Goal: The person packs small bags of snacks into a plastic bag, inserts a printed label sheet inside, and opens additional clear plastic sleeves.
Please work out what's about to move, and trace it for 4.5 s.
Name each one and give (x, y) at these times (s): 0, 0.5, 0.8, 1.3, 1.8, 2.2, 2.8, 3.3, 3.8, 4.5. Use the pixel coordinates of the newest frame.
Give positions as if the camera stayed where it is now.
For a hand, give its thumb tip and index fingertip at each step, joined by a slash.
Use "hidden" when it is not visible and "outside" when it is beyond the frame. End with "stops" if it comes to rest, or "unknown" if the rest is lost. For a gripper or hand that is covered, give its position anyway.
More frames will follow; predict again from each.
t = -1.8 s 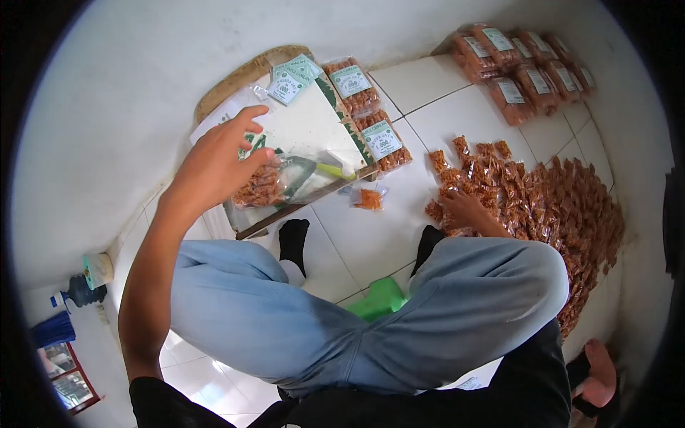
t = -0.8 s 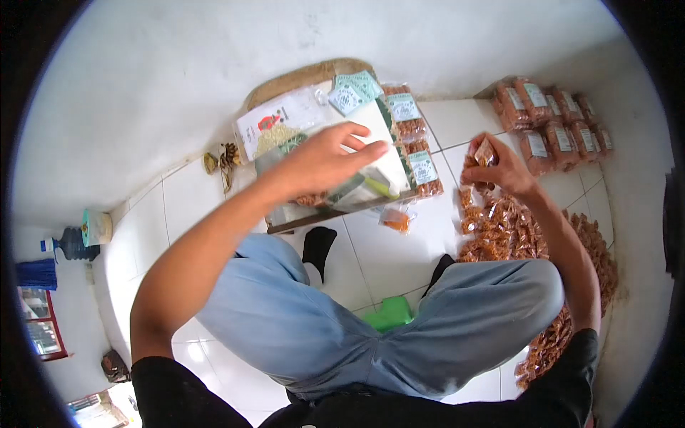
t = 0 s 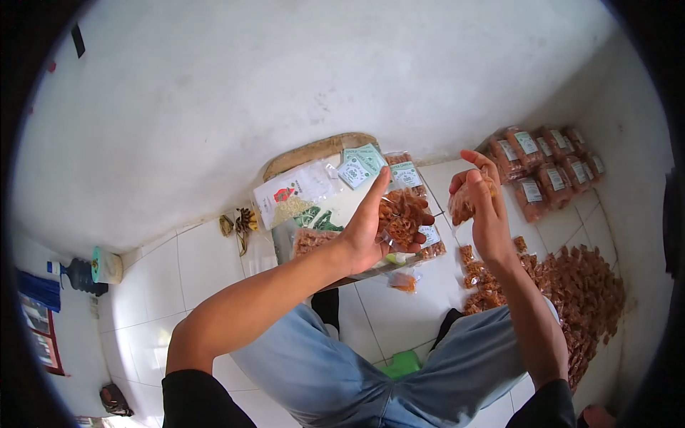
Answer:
bunch of small brown snack packets: (405, 218) (412, 203) (411, 203) (405, 222) (399, 220) (396, 206) (406, 208) (413, 205) (409, 211) (400, 224)
left hand: (385, 166)/(426, 205) (373, 159)/(420, 185) (375, 168)/(411, 190) (382, 175)/(423, 204) (377, 177)/(421, 209) (359, 164)/(412, 183) (371, 179)/(410, 194) (394, 178)/(419, 191) (410, 188)/(404, 195) (382, 176)/(406, 200)
right hand: (467, 174)/(458, 156) (411, 210)/(435, 170) (398, 210)/(416, 182) (408, 244)/(401, 206) (404, 257)/(396, 247) (407, 226)/(428, 175) (397, 221)/(419, 189) (405, 233)/(421, 180) (406, 240)/(415, 180) (400, 242)/(405, 195)

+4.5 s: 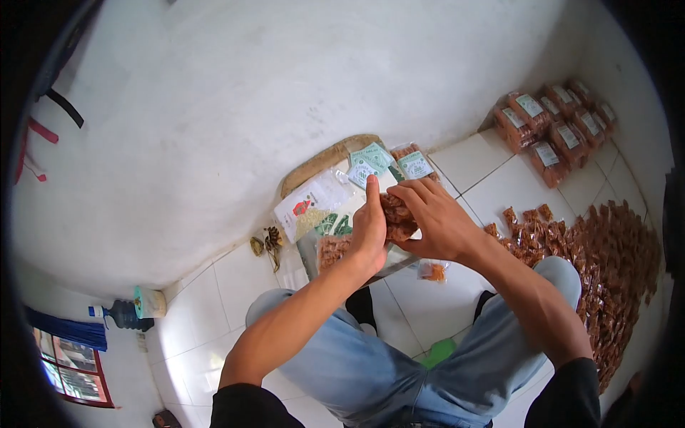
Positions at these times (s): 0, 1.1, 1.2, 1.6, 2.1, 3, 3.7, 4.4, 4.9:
bunch of small brown snack packets: (397, 217) (466, 247) (465, 257) (434, 299) (432, 293) (419, 283) (412, 278) (402, 280) (384, 263)
left hand: (369, 175)/(402, 192) (420, 268)/(411, 270) (411, 270)/(405, 272) (385, 292)/(381, 295) (409, 300)/(403, 302) (413, 299)/(409, 300) (409, 297)/(406, 298) (410, 297)/(407, 297) (403, 285)/(399, 282)
right hand: (400, 235)/(393, 188) (471, 266)/(472, 238) (468, 277)/(468, 251) (437, 310)/(429, 289) (433, 303)/(427, 284) (413, 287)/(413, 277) (410, 275)/(405, 274) (404, 287)/(404, 269) (377, 273)/(378, 249)

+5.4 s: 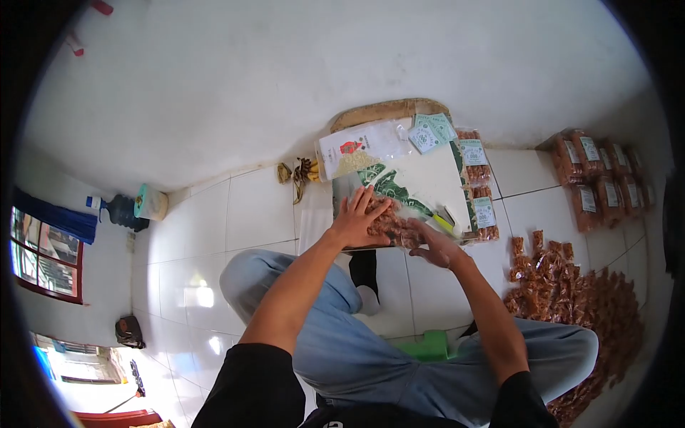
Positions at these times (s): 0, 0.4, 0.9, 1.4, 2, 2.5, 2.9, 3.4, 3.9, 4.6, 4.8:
left hand: (385, 241)/(388, 201) (387, 229)/(389, 198) (388, 231)/(389, 198) (395, 235)/(390, 199) (405, 228)/(389, 188) (401, 218)/(389, 187) (400, 213)/(387, 185) (394, 217)/(369, 190) (398, 215)/(371, 187) unknown
right hand: (417, 231)/(409, 223) (408, 256)/(406, 225) (405, 256)/(401, 224) (405, 249)/(403, 224) (400, 249)/(405, 221) (404, 240)/(401, 219) (406, 238)/(401, 223) (400, 237)/(400, 223) (408, 240)/(397, 234) (481, 272)/(478, 265) (513, 274)/(511, 263)

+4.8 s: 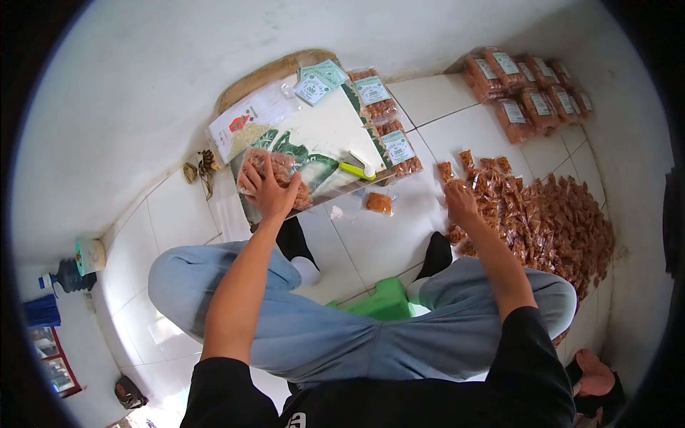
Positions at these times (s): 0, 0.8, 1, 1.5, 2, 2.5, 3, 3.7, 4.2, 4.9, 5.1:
bunch of small brown snack packets: (447, 174) (450, 174) (452, 173) (449, 175) (446, 171) (442, 170) (437, 180) (441, 199) (437, 193) stops
right hand: (449, 201)/(444, 190) (447, 179)/(454, 168) (450, 166)/(459, 155) (446, 174)/(439, 166) (442, 172)/(448, 156) (432, 169)/(439, 160) (437, 190)/(432, 170) (440, 208)/(438, 186) (434, 200)/(434, 179) (445, 200)/(430, 185) (439, 203)/(429, 188)

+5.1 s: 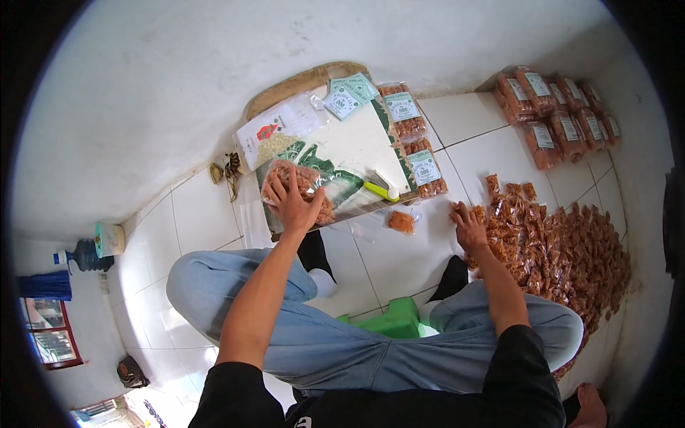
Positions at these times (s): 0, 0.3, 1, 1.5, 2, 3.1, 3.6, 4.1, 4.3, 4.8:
bunch of small brown snack packets: (459, 213) (459, 216) (463, 215) (462, 216) (446, 214) (349, 204) (340, 203) (342, 196) (339, 196) (335, 200)
right hand: (461, 227)/(452, 211) (455, 226)/(455, 210) (454, 217)/(464, 205) (453, 217)/(462, 203) (440, 221)/(441, 210) (350, 214)/(351, 189) (346, 207)/(349, 188) (348, 201)/(347, 183) (344, 202)/(343, 183) (345, 193)/(343, 180)

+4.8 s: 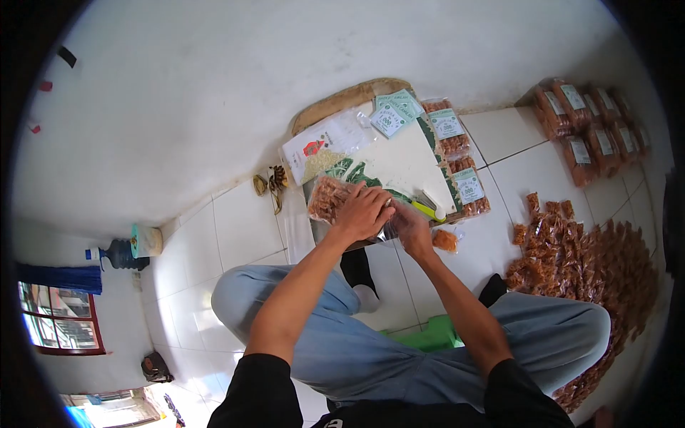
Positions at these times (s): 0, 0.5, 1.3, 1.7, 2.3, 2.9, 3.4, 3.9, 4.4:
left hand: (391, 211)/(388, 196) (352, 188)/(347, 176) (360, 210)/(346, 189) (377, 238)/(351, 195) (360, 247)/(351, 195) unknown
right hand: (393, 213)/(392, 200) (393, 211)/(392, 208) (398, 208)/(398, 204) (385, 199)/(382, 207) (386, 224)/(389, 226) (385, 234)/(384, 232) (378, 231)/(382, 232) (379, 221)/(380, 223) (381, 216)/(380, 219)

